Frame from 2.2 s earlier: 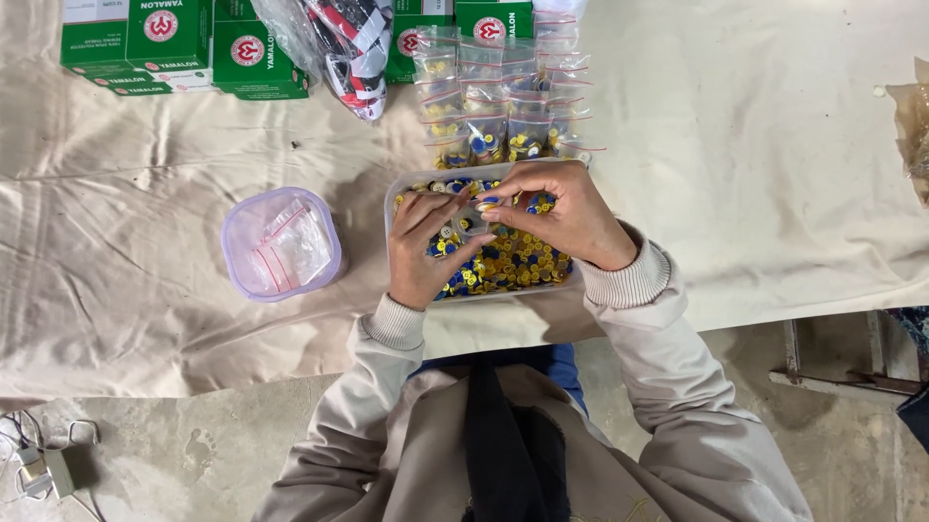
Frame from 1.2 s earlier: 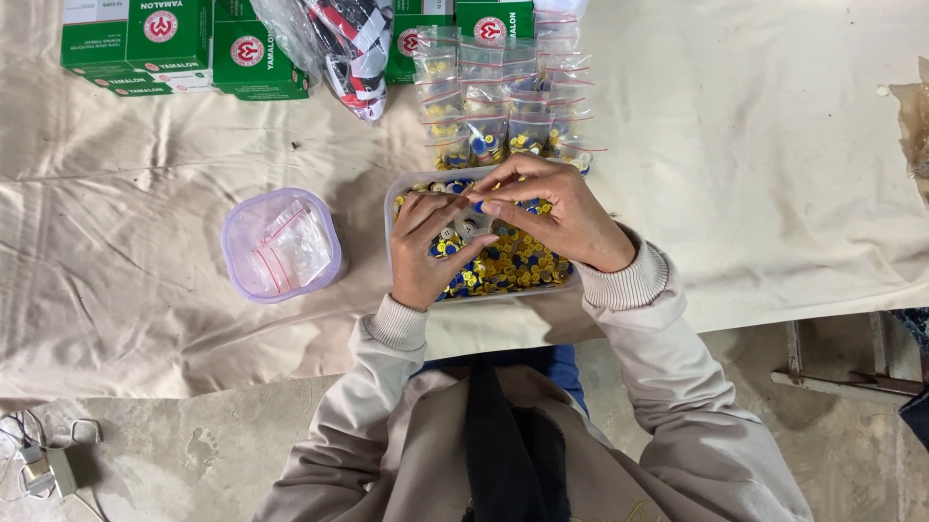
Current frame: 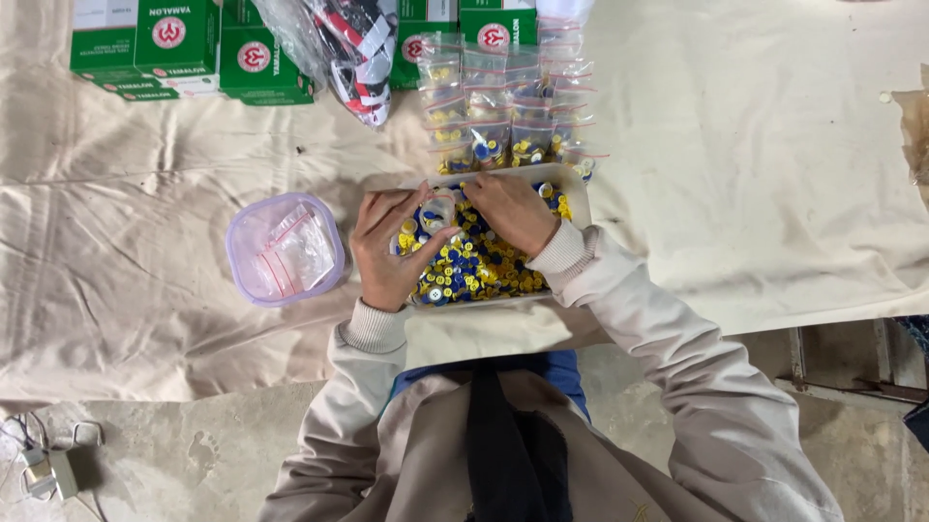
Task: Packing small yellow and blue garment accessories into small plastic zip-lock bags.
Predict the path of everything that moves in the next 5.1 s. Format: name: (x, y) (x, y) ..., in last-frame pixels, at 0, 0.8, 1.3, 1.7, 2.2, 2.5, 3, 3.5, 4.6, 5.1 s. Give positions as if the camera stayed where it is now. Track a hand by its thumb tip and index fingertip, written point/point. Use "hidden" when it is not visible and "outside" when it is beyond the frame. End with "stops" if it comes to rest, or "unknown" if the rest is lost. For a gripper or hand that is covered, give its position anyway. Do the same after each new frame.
small clear zip-lock bag: (436, 213) (441, 214) (462, 223) (462, 223) (462, 223) (440, 222) (428, 231) (440, 231) (468, 235) (453, 227)
left hand: (456, 224)/(427, 186) (459, 226)/(431, 188) (480, 230)/(459, 198) (481, 230)/(458, 196) (480, 230)/(459, 198) (455, 231)/(429, 199) (446, 240)/(415, 206) (459, 240)/(429, 203) (487, 243)/(465, 208) (471, 235)/(443, 199)
right hand: (476, 196)/(474, 192) (476, 206)/(471, 201) (480, 211)/(478, 203) (477, 217)/(475, 217) (480, 206)/(478, 200) (477, 202)/(473, 197) (472, 224)/(468, 210) (476, 211)/(479, 208) (475, 217)/(464, 210) (484, 238)/(482, 237)

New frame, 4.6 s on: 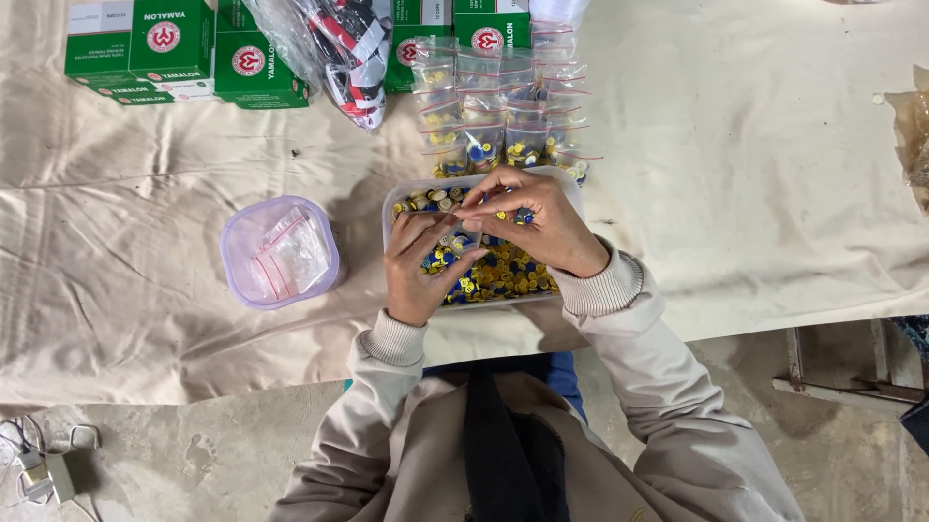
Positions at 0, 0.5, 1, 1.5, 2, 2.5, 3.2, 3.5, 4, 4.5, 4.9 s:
left hand: (480, 246)/(457, 210) (463, 237)/(435, 202) (463, 241)/(435, 206) (465, 246)/(440, 212) (487, 250)/(466, 222) (488, 249)/(470, 218) (481, 247)/(461, 212) (470, 244)/(447, 207) (471, 246)/(448, 209) (492, 249)/(473, 219) (491, 248)/(470, 220)
right hand: (467, 220)/(455, 213) (477, 241)/(476, 239) (468, 261)/(472, 255) (494, 238)/(491, 227) (491, 240)/(486, 224) (485, 226)/(481, 212) (496, 208)/(491, 196) (491, 277)/(493, 263) (481, 270)/(478, 261) (494, 236)/(489, 223) (489, 232)/(483, 222)

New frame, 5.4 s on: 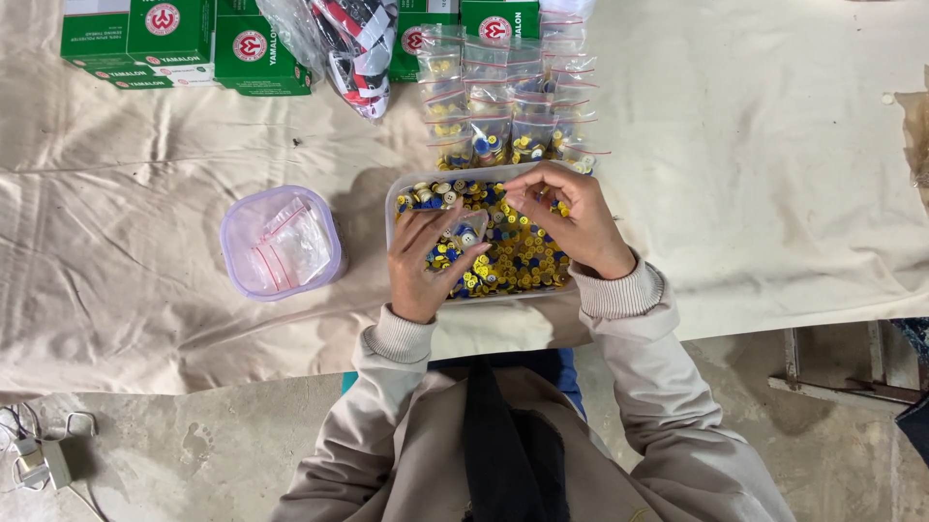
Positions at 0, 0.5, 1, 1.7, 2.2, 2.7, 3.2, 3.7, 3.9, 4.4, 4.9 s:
small clear zip-lock bag: (469, 231) (462, 230) (464, 231) (483, 235) (482, 237) (482, 237) (483, 236) (473, 233) (470, 232) (474, 236) (493, 243)
pinch of yellow buttons: hidden hidden (497, 241) (502, 228) (490, 219) (492, 227) (496, 227) hidden hidden hidden hidden
left hand: (484, 241)/(461, 202) (478, 239)/(454, 199) (479, 240)/(456, 202) (498, 245)/(481, 208) (498, 244)/(479, 208) (494, 247)/(473, 205) (497, 247)/(476, 205) (487, 243)/(461, 200) (486, 243)/(461, 199) (487, 247)/(465, 205) (502, 251)/(488, 214)
right hand: (510, 199)/(502, 185) (483, 269)/(485, 253) (497, 240)/(495, 236) (502, 235)/(494, 222) (490, 220)/(484, 213) (490, 230)/(486, 218) (499, 230)/(488, 223) (491, 256)/(492, 254) (489, 278)/(496, 267) (492, 270)/(492, 261) (508, 254)/(498, 240)

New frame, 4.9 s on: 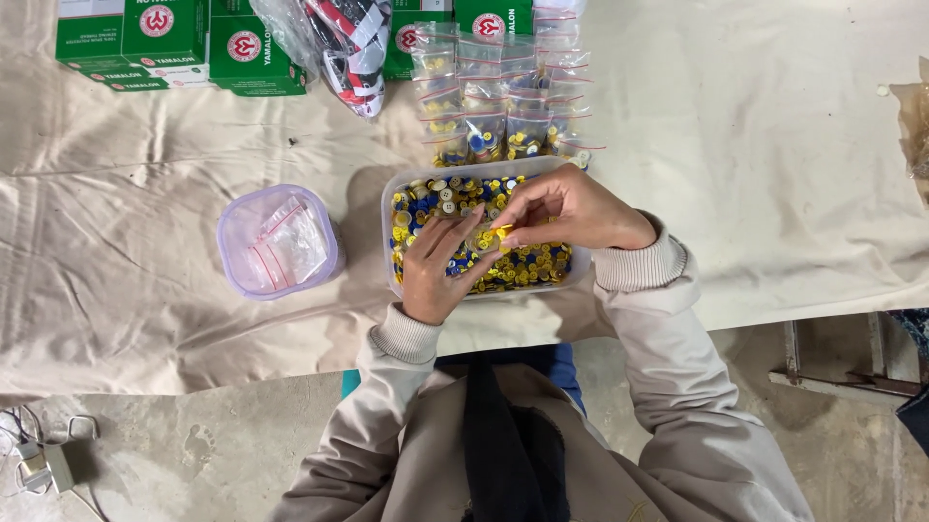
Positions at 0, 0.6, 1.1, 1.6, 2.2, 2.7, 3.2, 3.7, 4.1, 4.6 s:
small clear zip-lock bag: (488, 238) (483, 238) (482, 235) (479, 235) (463, 227) (467, 230) (477, 235) (476, 235) (472, 230) (471, 228)
left hand: (498, 246)/(482, 209) (500, 247)/(479, 205) (498, 244)/(476, 197) (497, 244)/(472, 200) (477, 235)/(448, 190) (481, 238)/(453, 193) (491, 243)/(468, 199) (492, 243)/(471, 201) (487, 239)/(461, 195) (486, 238)/(460, 192)
right hand: (503, 248)/(492, 234) (495, 230)/(485, 219) (490, 224)/(484, 214) (478, 234)/(476, 226) (492, 265)/(494, 260) (482, 276)/(486, 266) (500, 232)/(498, 217) (483, 234)/(485, 223) (511, 195)/(504, 196) (496, 279)/(498, 268)

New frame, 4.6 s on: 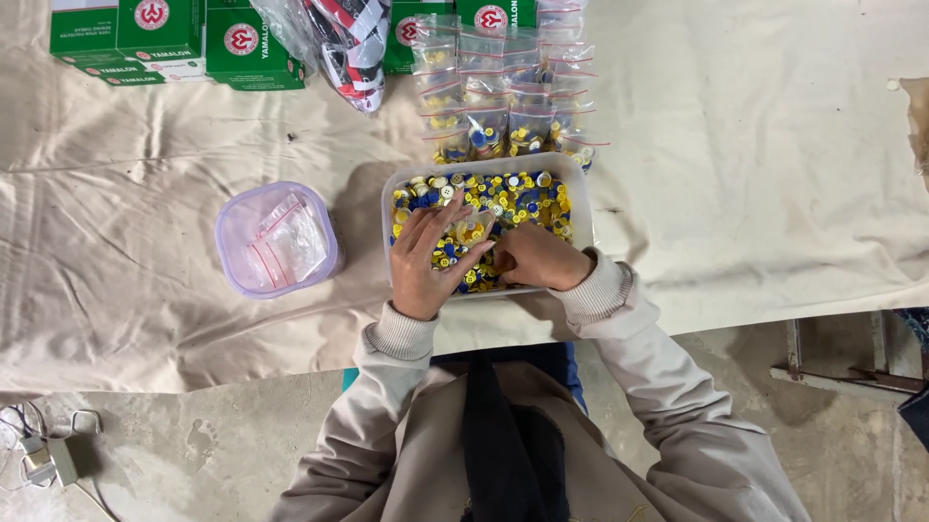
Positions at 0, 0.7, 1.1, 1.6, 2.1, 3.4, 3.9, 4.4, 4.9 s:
pinch of yellow buttons: hidden (518, 214) (500, 226) (490, 228) (485, 229) hidden hidden hidden hidden
right hand: (498, 278)/(499, 266) (520, 223)/(514, 210) (506, 230)/(496, 225) (499, 231)/(488, 225) (483, 234)/(479, 229) (484, 262)/(489, 254) (511, 233)/(505, 229) (487, 222)/(485, 206) (499, 209)/(490, 194)

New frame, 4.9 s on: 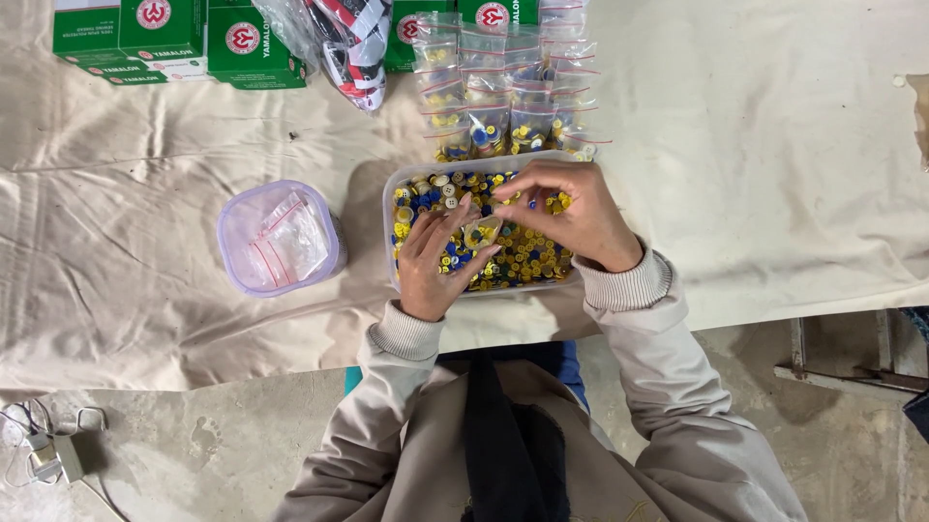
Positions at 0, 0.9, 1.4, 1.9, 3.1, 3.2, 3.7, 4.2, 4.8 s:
left hand: (493, 239)/(467, 194) (488, 241)/(461, 196) (500, 250)/(480, 206) (503, 249)/(481, 204) (480, 237)/(445, 187) (481, 239)/(446, 190) (483, 241)/(452, 194) (496, 242)/(470, 196) (498, 238)/(475, 192)
right hand: (500, 206)/(491, 191) (500, 273)/(500, 265) (517, 236)/(509, 228) (486, 231)/(482, 219) (484, 265)/(487, 254) (480, 265)/(488, 260) (504, 240)/(500, 232) (500, 228)/(490, 221) (489, 236)/(487, 236)

